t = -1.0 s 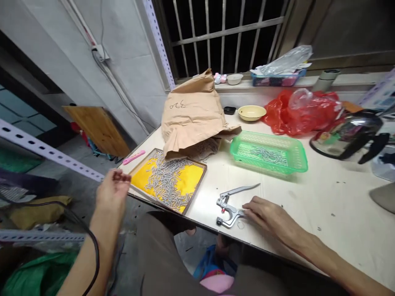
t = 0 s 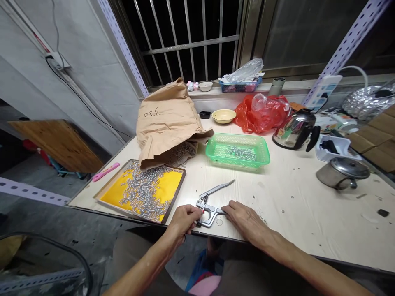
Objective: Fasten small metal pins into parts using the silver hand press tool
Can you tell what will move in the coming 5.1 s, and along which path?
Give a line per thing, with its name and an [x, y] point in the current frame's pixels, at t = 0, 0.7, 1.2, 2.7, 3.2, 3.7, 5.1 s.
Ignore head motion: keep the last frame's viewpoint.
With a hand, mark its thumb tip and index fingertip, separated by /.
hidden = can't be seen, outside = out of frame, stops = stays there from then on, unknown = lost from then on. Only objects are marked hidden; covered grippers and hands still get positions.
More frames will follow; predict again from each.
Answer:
silver hand press tool: [213, 209] [214, 208] [213, 208] [220, 207] [220, 207] [221, 206] [216, 202]
left hand: [205, 211]/[201, 215] [205, 214]/[200, 221] [208, 215]/[200, 220] [218, 215]/[222, 195] [221, 210]/[221, 208] [220, 209]/[221, 209] [220, 207]/[216, 198]
right hand: [230, 214]/[225, 217] [233, 216]/[225, 216] [231, 226]/[223, 188] [225, 218]/[221, 197] [221, 213]/[225, 209] [219, 210]/[227, 210] [216, 206]/[215, 195]

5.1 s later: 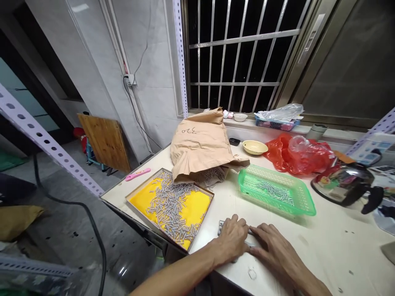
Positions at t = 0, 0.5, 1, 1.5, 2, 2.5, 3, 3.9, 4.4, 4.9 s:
silver hand press tool: [248, 240] [250, 241] [244, 246] [240, 244] [237, 242] [250, 244] [252, 239] [249, 240] [247, 245] [249, 247]
small metal pin: hidden hidden hidden hidden [200, 191] [231, 238] [225, 242] [231, 260] hidden hidden
left hand: [254, 249]/[248, 236] [251, 243]/[247, 239] [243, 241]/[243, 223] [195, 192]/[197, 193] [201, 192]/[202, 194] [236, 236]/[229, 240] [230, 237]/[223, 242] [233, 267]/[232, 269] [245, 283]/[254, 278] [238, 285]/[249, 279]
right hand: [249, 247]/[247, 231] [252, 241]/[249, 239] [256, 259]/[251, 229] unknown

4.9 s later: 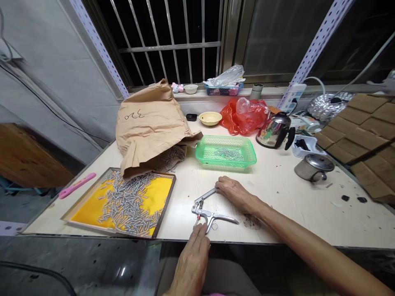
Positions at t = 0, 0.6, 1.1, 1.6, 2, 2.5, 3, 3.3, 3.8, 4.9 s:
silver hand press tool: [210, 213] [206, 207] [206, 205] [207, 205] [212, 204] [211, 206] [209, 207] [208, 214] [218, 218] [226, 217]
small metal pin: hidden hidden hidden hidden hidden [189, 243] [181, 239] [178, 239] [186, 231] hidden
left hand: [203, 248]/[212, 238] [207, 255]/[211, 255] [205, 250]/[210, 251] [208, 251]/[211, 248] [209, 255]/[215, 256] [190, 255]/[193, 250] [184, 242]/[184, 243] [181, 240]/[181, 242] [187, 233]/[188, 234] unknown
right hand: [219, 190]/[221, 194] [194, 227]/[198, 226] [195, 228]/[195, 226] [195, 226]/[193, 225] [199, 218]/[203, 221] [203, 226]/[204, 226] [194, 227]/[197, 227] [198, 218]/[201, 221] [235, 218]/[235, 223] [210, 169]/[206, 170]

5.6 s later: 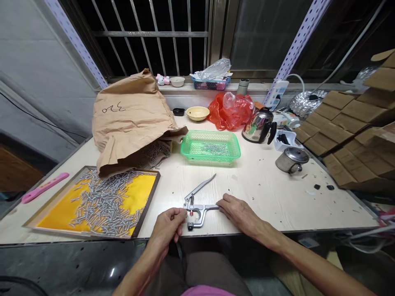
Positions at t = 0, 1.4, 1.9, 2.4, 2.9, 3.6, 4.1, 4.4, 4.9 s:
silver hand press tool: [202, 207] [196, 203] [196, 203] [196, 202] [195, 202] [205, 199] [207, 200] [204, 199] [196, 206]
left hand: [189, 209]/[186, 216] [189, 209]/[181, 220] [190, 210]/[183, 219] [190, 210]/[182, 220] [185, 210]/[183, 212] [205, 204]/[205, 190] [209, 200]/[205, 200] [207, 204]/[207, 193] [231, 235]/[228, 211]
right hand: [222, 206]/[220, 211] [220, 207]/[216, 211] [210, 214]/[201, 180] [209, 211]/[199, 183] [208, 205]/[199, 188] [212, 205]/[209, 192] [207, 201]/[212, 199] [211, 199]/[208, 189] [205, 185]/[205, 187]

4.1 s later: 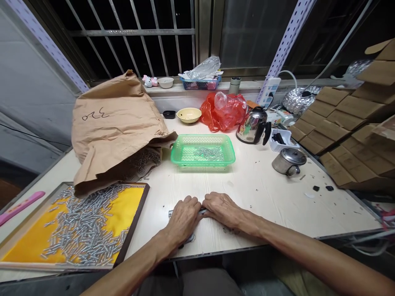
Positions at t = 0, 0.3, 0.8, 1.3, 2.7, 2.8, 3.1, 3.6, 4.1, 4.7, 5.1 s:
silver hand press tool: [201, 213] [198, 215] [188, 226] [182, 224] [185, 229] [191, 226] stops
small metal pin: hidden hidden hidden hidden [116, 210] [106, 196] [157, 227] [178, 235] stops
left hand: [204, 213]/[199, 213] [202, 219]/[201, 206] [229, 255]/[224, 226] [120, 278]/[131, 267] [115, 209]/[119, 209] [107, 200]/[109, 201] [156, 224]/[154, 227] [182, 230]/[177, 238] [183, 233]/[172, 243] [184, 235]/[174, 245] [184, 234]/[173, 247]
right hand: [202, 215]/[207, 211] [205, 214]/[202, 201] [199, 196]/[199, 198] [184, 243]/[177, 250] [205, 230]/[201, 227] [208, 228]/[204, 228] [209, 225]/[206, 228] [209, 224]/[208, 229] [210, 223]/[208, 229] [209, 234]/[200, 192] [207, 230]/[202, 201]

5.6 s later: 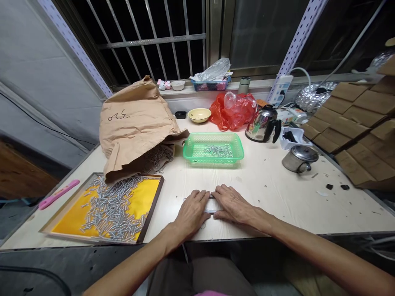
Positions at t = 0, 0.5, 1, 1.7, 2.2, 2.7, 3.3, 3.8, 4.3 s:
silver hand press tool: [209, 207] [210, 206] [198, 207] [194, 210] [179, 224] [179, 224] [179, 224] [179, 224] [188, 219]
small metal pin: hidden hidden hidden hidden hidden hidden [122, 208] [108, 216] [172, 214]
left hand: [208, 216]/[212, 197] [209, 209]/[209, 206] [211, 216]/[216, 204] [213, 269]/[212, 262] [124, 211]/[123, 214] [124, 207]/[127, 209] [123, 209]/[125, 210] [107, 214]/[110, 214] [173, 217]/[174, 221]
right hand: [215, 216]/[214, 201] [216, 207]/[217, 206] [216, 203]/[215, 195] [179, 229]/[180, 230] [178, 186]/[171, 184] [205, 176]/[202, 170] [122, 210]/[125, 221] [121, 210]/[126, 216] [201, 212]/[198, 209]

